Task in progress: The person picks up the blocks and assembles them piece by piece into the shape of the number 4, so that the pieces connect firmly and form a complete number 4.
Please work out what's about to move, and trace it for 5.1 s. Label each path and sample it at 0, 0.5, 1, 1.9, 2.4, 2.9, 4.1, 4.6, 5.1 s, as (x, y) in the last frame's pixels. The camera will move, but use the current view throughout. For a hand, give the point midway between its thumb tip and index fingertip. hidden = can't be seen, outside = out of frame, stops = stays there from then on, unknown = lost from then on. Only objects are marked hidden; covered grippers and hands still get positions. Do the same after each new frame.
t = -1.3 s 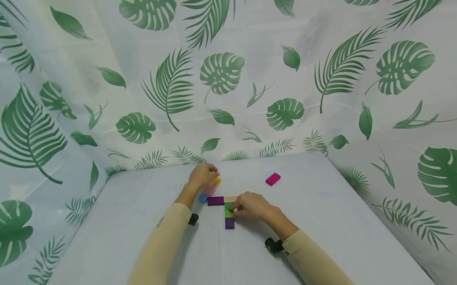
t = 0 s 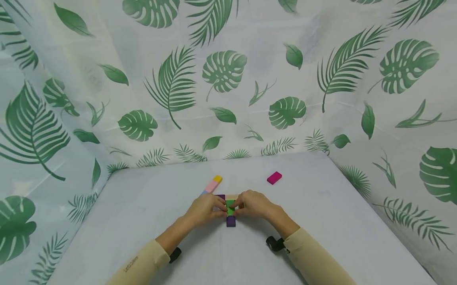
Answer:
magenta rectangular block: (274, 178) (274, 178) (274, 178) (274, 178) (274, 178) (274, 178) (267, 179) (259, 179) (253, 179)
right hand: (239, 212) (239, 211) (246, 195) (265, 175) (274, 173) (281, 175) (274, 177) (266, 177) (261, 178)

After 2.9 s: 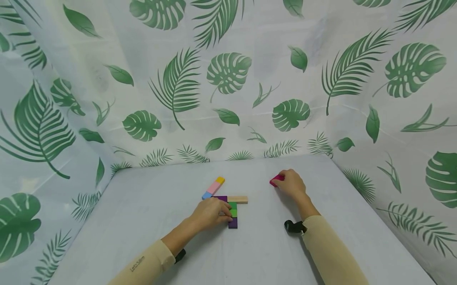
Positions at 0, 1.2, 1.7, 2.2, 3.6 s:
magenta rectangular block: (277, 180) (270, 181) (262, 181) (256, 181) (238, 184)
right hand: (284, 178) (276, 179) (269, 179) (263, 179) (245, 182)

